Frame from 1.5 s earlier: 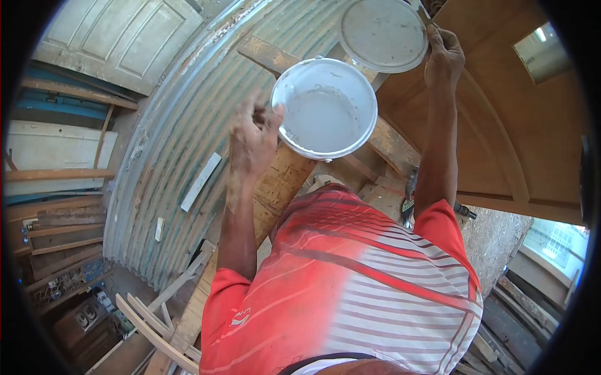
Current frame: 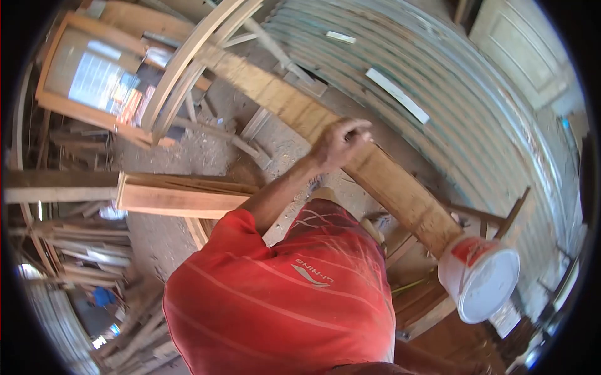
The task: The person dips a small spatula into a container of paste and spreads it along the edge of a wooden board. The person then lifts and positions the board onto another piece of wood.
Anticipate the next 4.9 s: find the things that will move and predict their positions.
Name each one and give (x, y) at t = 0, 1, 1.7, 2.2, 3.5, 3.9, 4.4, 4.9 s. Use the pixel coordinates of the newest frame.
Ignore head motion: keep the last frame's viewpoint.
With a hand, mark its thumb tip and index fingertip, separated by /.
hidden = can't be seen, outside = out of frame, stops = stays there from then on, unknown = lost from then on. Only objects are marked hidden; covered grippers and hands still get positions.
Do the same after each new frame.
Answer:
curved wooden board: (186, 54) (174, 60) (209, 46) (268, 111) (238, 74) (211, 60) (277, 74) (260, 65)
small metal spatula: hidden (319, 78) (340, 82) (400, 158) (341, 125) (386, 118) (442, 190) (397, 144)
left hand: (368, 137)/(367, 124) (179, 70)/(178, 57) (198, 72)/(200, 64) (232, 117)/(249, 101) (229, 100)/(249, 81) (259, 107)/(278, 83) (271, 108)/(287, 83) (270, 109)/(286, 84)
right hand: (499, 326)/(502, 320) (320, 78)/(321, 80) (337, 97)/(330, 96) (374, 178)/(385, 169) (329, 161)/(341, 135) (367, 157)/(374, 154) (433, 217)/(427, 220) (387, 174)/(398, 153)

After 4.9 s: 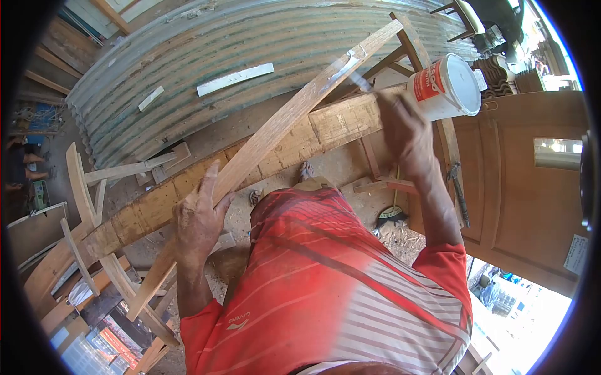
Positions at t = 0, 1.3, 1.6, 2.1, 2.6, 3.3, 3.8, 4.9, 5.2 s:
curved wooden board: (257, 147) (252, 155) (261, 146) (269, 137) (263, 140) (266, 141) (267, 139) stops
small metal spatula: (364, 85) (355, 82) (388, 52) (386, 67) (366, 82) (393, 49) (409, 49) (460, 83) (460, 84)
right hand: (382, 109)/(376, 89) (381, 94)/(383, 102) (406, 61)/(407, 71) (405, 78)/(406, 87) (385, 107)/(381, 103) (409, 67)/(412, 72) (425, 68)/(422, 67) (467, 83)/(461, 82) (453, 89)/(450, 89)

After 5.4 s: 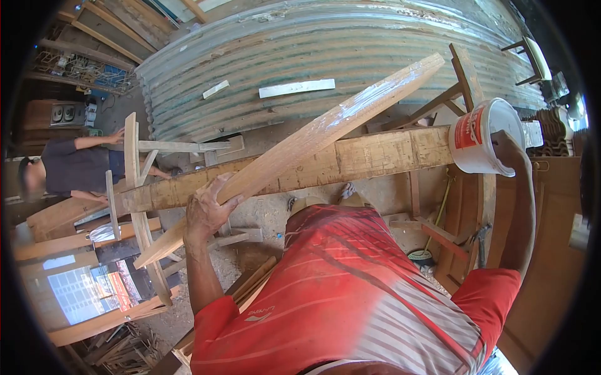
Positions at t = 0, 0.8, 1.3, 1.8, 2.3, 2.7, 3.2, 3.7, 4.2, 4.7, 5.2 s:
curved wooden board: (284, 157) (305, 142) (299, 149) (301, 145) (286, 157) (278, 163) (266, 166) (267, 165) (251, 174) (232, 190) (239, 185)
small metal spatula: (504, 137) (504, 141) (510, 144) (518, 148) (442, 79) (439, 71) (364, 120) (420, 86) (327, 137) (365, 113) (315, 152)
left hand: (238, 198)/(228, 175) (243, 200)/(231, 175) (238, 200)/(228, 178) (243, 198)/(231, 175) (241, 199)/(230, 173) (240, 198)/(229, 173) (239, 198)/(229, 171) (240, 199)/(229, 172) (237, 202)/(226, 169) (207, 221)/(200, 197) (207, 220)/(200, 197)
right hand: (492, 146)/(490, 143) (510, 143)/(509, 140) (485, 146)/(483, 141) (526, 171)/(522, 164) (458, 101)/(453, 85) (458, 94)/(452, 82) (391, 146)/(382, 132) (440, 103)/(435, 91) (356, 169)/(343, 147) (390, 146)/(375, 121) (331, 170)/(334, 168)

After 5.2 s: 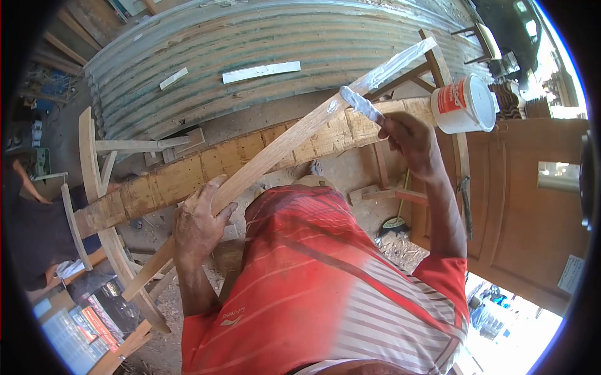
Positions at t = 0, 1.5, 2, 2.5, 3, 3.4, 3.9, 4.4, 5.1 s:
curved wooden board: (273, 154) (289, 140) (278, 151) (267, 161) (269, 157) (278, 149) (294, 138) (307, 122) (308, 117)
small metal spatula: (366, 109) (394, 86) (374, 106) (393, 74) (365, 103) (407, 69) (400, 74) (430, 60) (479, 90)
left hand: (233, 206)/(220, 177) (234, 207)/(216, 179) (233, 207)/(221, 178) (232, 208)/(220, 178) (231, 208)/(219, 176) (234, 207)/(220, 177) (233, 208)/(218, 179) (229, 207)/(210, 180) (230, 210)/(201, 188)
right hand: (389, 123)/(384, 123) (412, 107)/(409, 103) (396, 130)/(394, 119) (410, 94)/(407, 88) (386, 128)/(384, 113) (421, 88)/(420, 81) (420, 93)/(418, 83) (444, 74)/(443, 66) (484, 77)/(483, 74)

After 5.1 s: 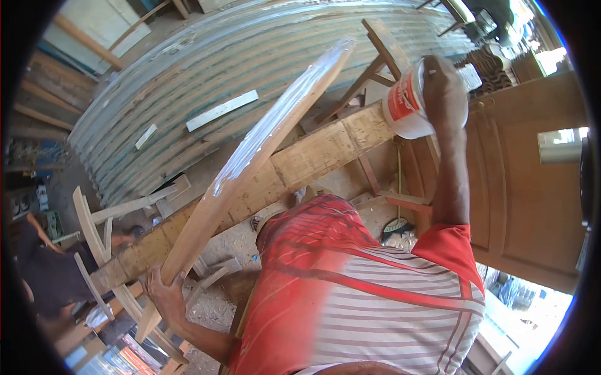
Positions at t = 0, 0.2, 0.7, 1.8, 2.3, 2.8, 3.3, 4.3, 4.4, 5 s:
small metal spatula: (430, 83) (448, 87) (438, 99) (399, 57) (363, 51) (365, 44) (360, 52) (359, 38) (350, 48) (358, 44)
right hand: (428, 66)/(427, 61) (455, 86)/(456, 89) (443, 98)/(442, 103) (423, 74)/(418, 69) (380, 72)/(374, 61) (380, 63)/(377, 54) (375, 77)/(370, 68) (381, 59)/(378, 52) (369, 68)/(365, 64) (374, 60)/(373, 54)

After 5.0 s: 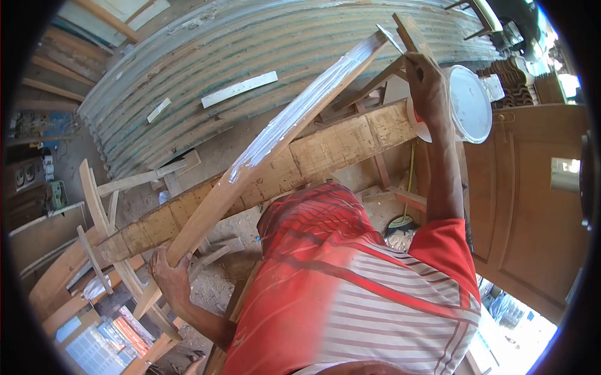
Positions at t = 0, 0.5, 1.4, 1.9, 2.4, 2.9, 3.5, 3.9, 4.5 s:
curved wooden board: (249, 166) (225, 198) (225, 190) (285, 126) (300, 102) (279, 123) (254, 155) (254, 155) (245, 167)
small metal spatula: (394, 42) (368, 69) (294, 181) (412, 119) (453, 98) (473, 111) (479, 121) (478, 129) (495, 127)
left hand: (185, 259)/(165, 247) (187, 256)/(165, 240) (167, 278)/(153, 265) (195, 249)/(173, 233) (199, 237)/(177, 225) (200, 243)/(176, 230) (186, 256)/(168, 246) (185, 256)/(167, 246) (181, 265)/(162, 252)
right hand: (410, 61)/(409, 54) (384, 97)/(385, 93) (319, 216)/(324, 208) (480, 107)/(477, 106) (457, 121)/(458, 117) (493, 122)/(487, 122) (490, 137)/(487, 133) (487, 146)/(488, 142) (495, 143)/(491, 136)

